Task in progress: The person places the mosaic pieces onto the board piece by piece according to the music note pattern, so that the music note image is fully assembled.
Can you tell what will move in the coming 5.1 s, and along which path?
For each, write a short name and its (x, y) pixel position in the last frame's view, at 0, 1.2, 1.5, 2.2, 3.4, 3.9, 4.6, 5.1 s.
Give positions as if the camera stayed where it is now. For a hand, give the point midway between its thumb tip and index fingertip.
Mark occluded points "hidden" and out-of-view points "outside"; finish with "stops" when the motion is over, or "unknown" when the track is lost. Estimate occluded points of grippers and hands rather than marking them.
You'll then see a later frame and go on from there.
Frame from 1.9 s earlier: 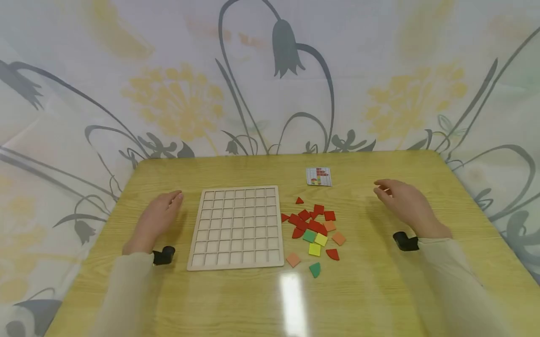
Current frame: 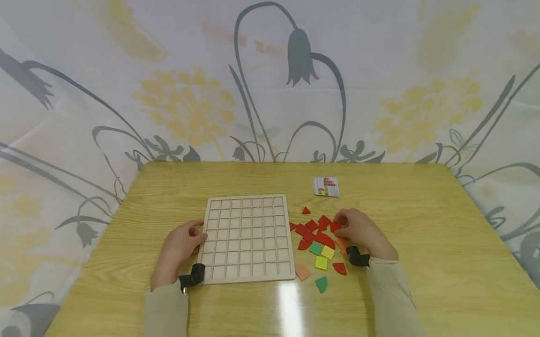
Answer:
red square tile: (336, 227) (317, 216) (300, 219) (265, 210) (246, 205) stops
right hand: (336, 228) (317, 215) (301, 216) (267, 207) (250, 199) (263, 194) (294, 198) (308, 202)

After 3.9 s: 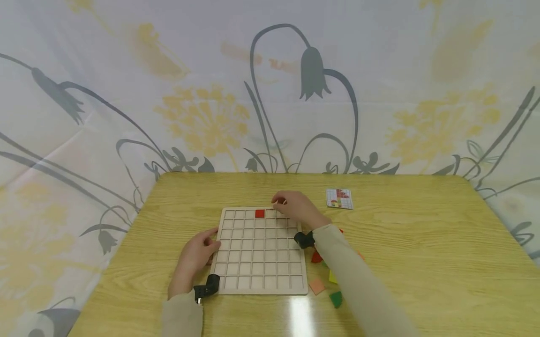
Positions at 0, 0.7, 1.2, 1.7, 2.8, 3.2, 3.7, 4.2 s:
red triangle tile: (318, 223) (318, 223) (318, 223) (318, 223) (315, 225) (314, 222) (308, 219) (293, 222)
right hand: (275, 204) (307, 208) (321, 213) (320, 219) (317, 223) (315, 220) (308, 216) (295, 218)

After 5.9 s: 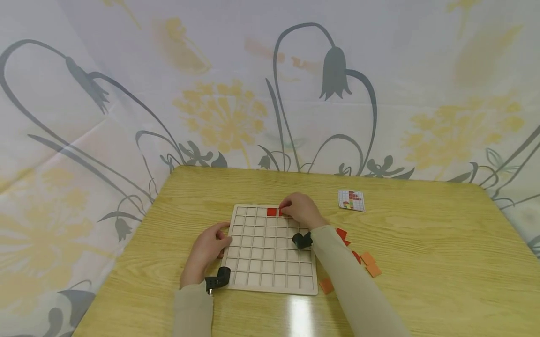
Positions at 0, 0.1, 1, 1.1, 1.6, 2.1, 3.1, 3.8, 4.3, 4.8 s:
red square tile: (342, 233) (342, 233) (342, 233) (342, 233) hidden hidden (341, 233) (343, 231) (330, 229) (298, 225)
right hand: (283, 210) (282, 210) (283, 205) (283, 203) (287, 204) (308, 209) (340, 228) (341, 230) (330, 225) (300, 223)

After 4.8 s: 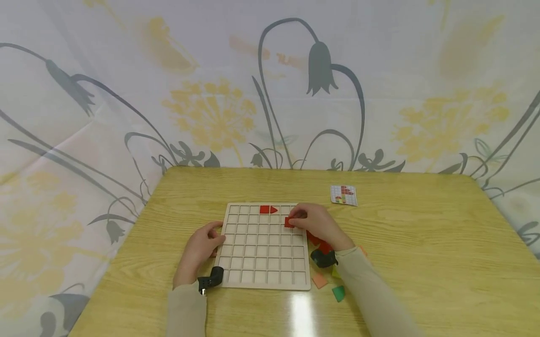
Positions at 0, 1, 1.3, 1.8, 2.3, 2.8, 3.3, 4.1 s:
red square tile: (289, 222) (264, 218) stops
right hand: (291, 220) (266, 215) (266, 216) (274, 212) (297, 216) (314, 221) (321, 227) (326, 235)

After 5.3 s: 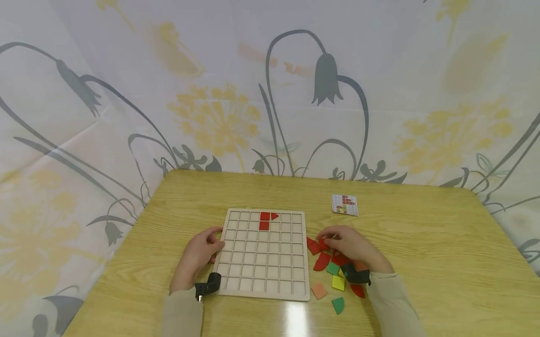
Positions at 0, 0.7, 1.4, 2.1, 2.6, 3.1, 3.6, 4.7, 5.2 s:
red square tile: (323, 243) (314, 237) (295, 240) (281, 228) (276, 226) stops
right hand: (322, 239) (313, 234) (297, 238) (283, 225) (278, 222) (278, 223) (279, 221) (310, 227) (325, 233)

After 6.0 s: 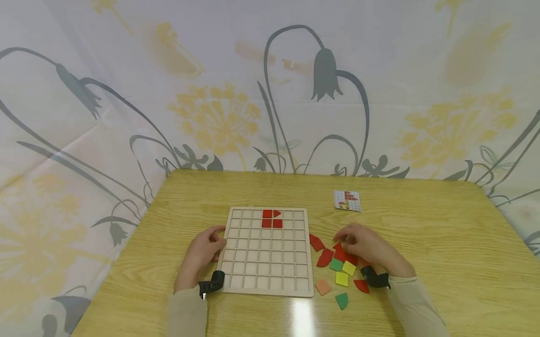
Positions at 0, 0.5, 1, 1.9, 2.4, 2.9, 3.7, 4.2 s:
red triangle tile: (338, 246) (337, 246) (336, 246) (336, 244) (334, 239) (328, 238) (305, 230) (297, 224)
right hand: (340, 242) (338, 245) (335, 247) (338, 243) (336, 239) (327, 235) (305, 228) (297, 221)

